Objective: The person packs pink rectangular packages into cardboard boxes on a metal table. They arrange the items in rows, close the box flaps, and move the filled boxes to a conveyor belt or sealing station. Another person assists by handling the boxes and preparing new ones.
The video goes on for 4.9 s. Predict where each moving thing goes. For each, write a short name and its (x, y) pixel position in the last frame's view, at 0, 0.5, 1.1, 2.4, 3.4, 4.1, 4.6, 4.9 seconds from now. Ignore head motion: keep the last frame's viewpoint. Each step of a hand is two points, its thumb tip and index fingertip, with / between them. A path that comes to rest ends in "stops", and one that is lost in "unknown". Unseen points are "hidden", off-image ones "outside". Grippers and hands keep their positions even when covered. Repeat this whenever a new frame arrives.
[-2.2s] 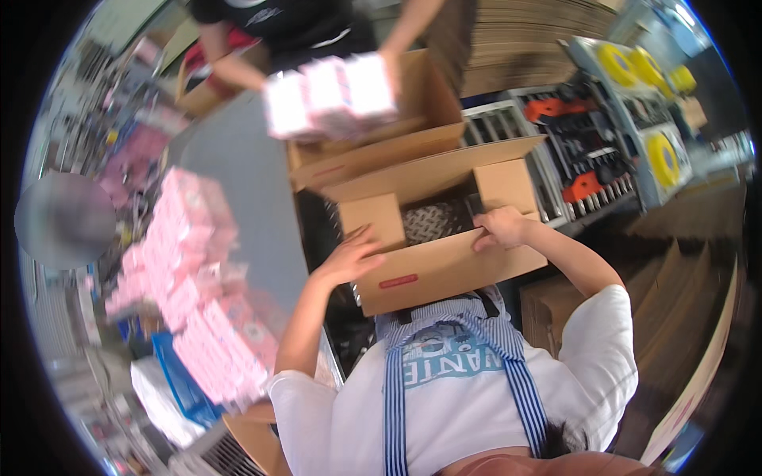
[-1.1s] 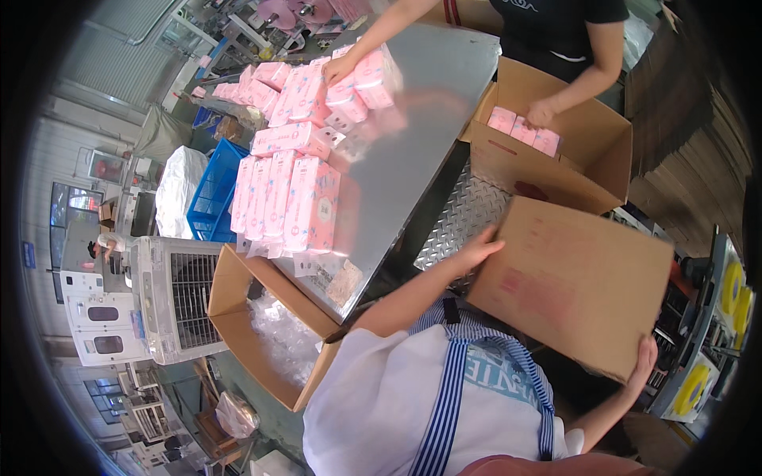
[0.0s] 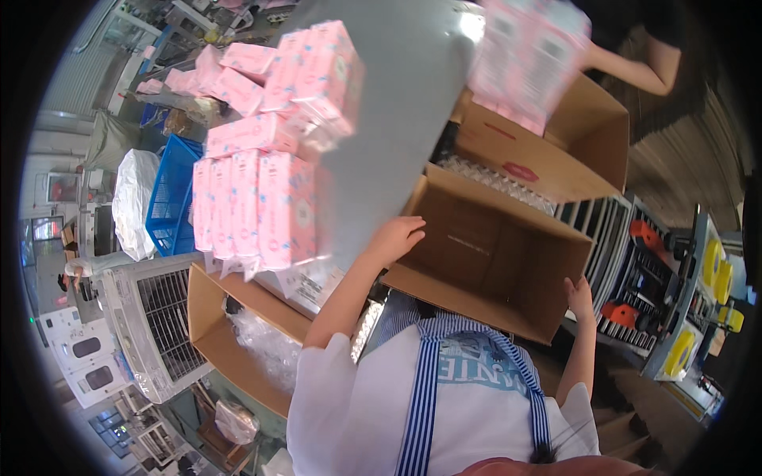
bunch of five pink packages: (254, 205) (244, 199) (257, 204) (505, 256) (484, 249) (474, 244) stops
left hand: (420, 235)/(422, 224) (308, 223)/(295, 198) (250, 196)/(233, 185) (438, 210)/(435, 219) (445, 251)/(442, 239) (319, 342)/(313, 343) (309, 332)/(311, 334) (263, 325)/(265, 326)
right hand: (566, 278)/(576, 265) (303, 126)/(301, 115) (396, 220)/(393, 212) (570, 265)/(570, 260) (498, 281)/(501, 273) (454, 257)/(454, 247) (418, 229)/(419, 215) (442, 243)/(439, 233)

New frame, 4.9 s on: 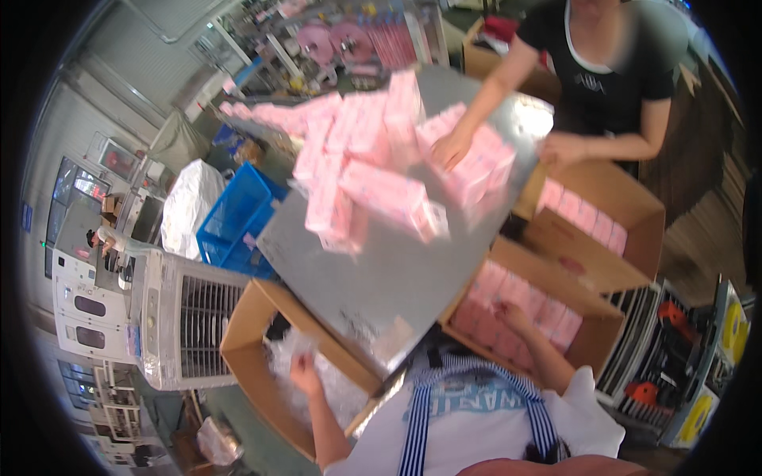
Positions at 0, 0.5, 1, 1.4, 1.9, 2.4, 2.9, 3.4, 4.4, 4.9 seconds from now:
small clear plastic bag: (302, 355) (481, 318) hidden hidden hidden hidden hidden hidden hidden hidden
pair of pink packages: (357, 196) (357, 196) (357, 196) (357, 196) (357, 196) (357, 196) (355, 209) (379, 269) (521, 325) (494, 311)
left hand: (311, 357)/(312, 359) (482, 307)/(483, 307) (285, 360)/(282, 361) (338, 365)/(328, 374) (390, 343)/(378, 325) (298, 376)/(282, 365) (336, 231)/(330, 215) (359, 230)/(359, 249) (499, 320)/(501, 295) (451, 233)/(443, 217)
right hand: (493, 314)/(492, 306) (530, 311)/(527, 313) (532, 319)/(533, 316) (488, 354)/(485, 352) (474, 310)/(476, 303) (544, 348)/(544, 351) (533, 374)/(533, 375) (475, 311)/(473, 303) (537, 335)/(541, 334) (526, 318)/(533, 309)

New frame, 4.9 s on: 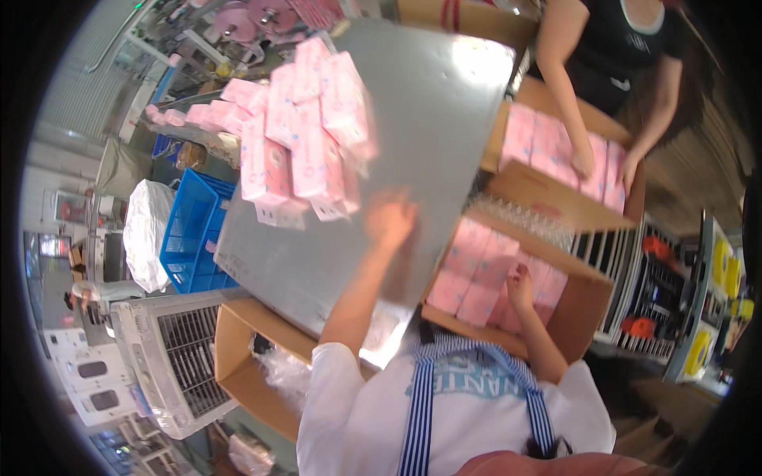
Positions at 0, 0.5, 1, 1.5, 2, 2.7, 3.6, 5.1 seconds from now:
brown cardboard box: (518, 289) (518, 289) (518, 289) (518, 289) (518, 289) (518, 289) (541, 283) (555, 293)
bunch of three pink packages: (310, 143) (329, 175) (336, 183) (376, 225) (407, 239) (545, 296) (568, 296) hidden
left hand: (411, 204)/(398, 187) (329, 212)/(303, 189) (331, 236)/(296, 209) (318, 229)/(331, 229) (339, 259)/(345, 247) (497, 307)/(500, 288) (482, 268)/(482, 259) (499, 284)/(478, 260)
right hand: (510, 274)/(516, 263) (410, 179)/(402, 160) (394, 201)/(391, 196) (431, 181)/(423, 185) (492, 236)/(483, 222) (564, 309)/(570, 299) (604, 306)/(608, 304) (569, 302)/(585, 293)

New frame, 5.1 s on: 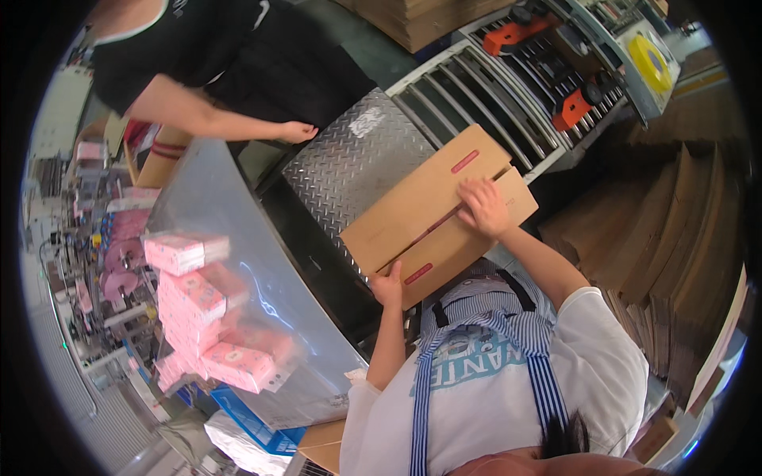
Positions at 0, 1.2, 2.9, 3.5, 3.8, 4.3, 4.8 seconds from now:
brown cardboard box: (438, 218) (528, 71) hidden hidden hidden hidden hidden
brown cardboard box: hidden hidden (740, 252) hidden hidden (484, 299) (406, 240)
left hand: (398, 260)/(369, 261) (485, 95)/(458, 94) (335, 292)/(303, 295) (334, 294)/(302, 298) (335, 281)/(309, 285) (406, 287)/(374, 282) (334, 260)/(327, 258)
right hand: (459, 207)/(460, 186) (512, 106)/(515, 84) unknown

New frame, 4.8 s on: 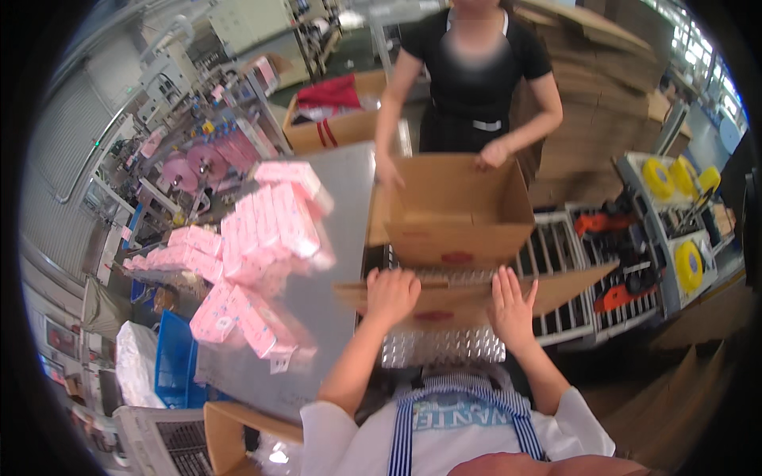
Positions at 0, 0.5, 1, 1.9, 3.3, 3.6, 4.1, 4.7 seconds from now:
brown cardboard box: (470, 300) (479, 306) (471, 322) (492, 309) (489, 316) (484, 328) (437, 315) (437, 315)
pair of pink packages: hidden hidden hidden (294, 322) (294, 322) (294, 322) (270, 343) (306, 340)
left hand: (417, 281)/(411, 278) (388, 293)/(378, 296) (449, 325)/(451, 318) (434, 312)/(403, 294) (413, 343)/(406, 340) (391, 348)/(382, 335) (306, 375)/(282, 360) (310, 358)/(308, 357)
right hand: (497, 306)/(500, 277) (542, 350)/(548, 347) (524, 351)/(529, 339) (496, 319)/(498, 305) (571, 305)/(578, 290) (570, 316)/(575, 314) (352, 312)/(341, 284) (334, 339)/(336, 317)

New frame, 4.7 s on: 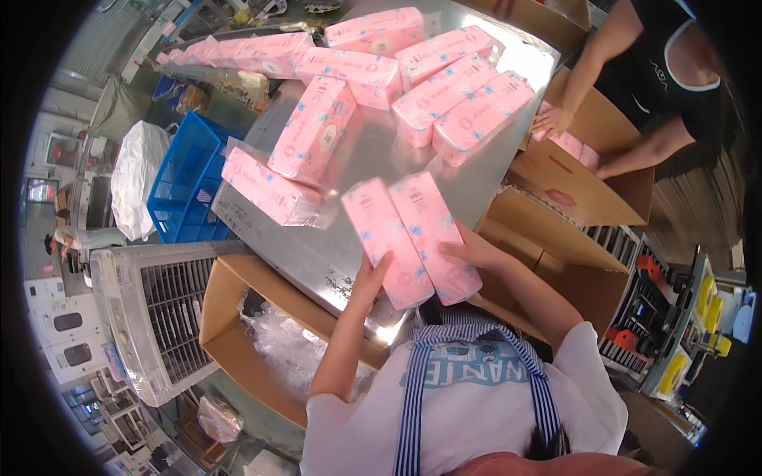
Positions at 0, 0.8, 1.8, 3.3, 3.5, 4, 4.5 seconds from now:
pair of pink packages: (411, 242) (482, 251) stops
bunch of three pink packages: (304, 143) (304, 143) (312, 160) (560, 284) (551, 283) (527, 277) (537, 270)
left hand: (391, 255)/(375, 244) (467, 278)/(467, 270) (281, 179)/(251, 168) (524, 251)/(530, 256) (525, 263)/(516, 256) (505, 254)/(504, 241) (321, 300)/(316, 298)
right hand: (441, 251)/(442, 216) (484, 271)/(490, 258) (384, 154)/(403, 111) (589, 309)/(584, 298) (578, 302)/(587, 288) (532, 261)/(538, 248) (520, 233)/(522, 218)

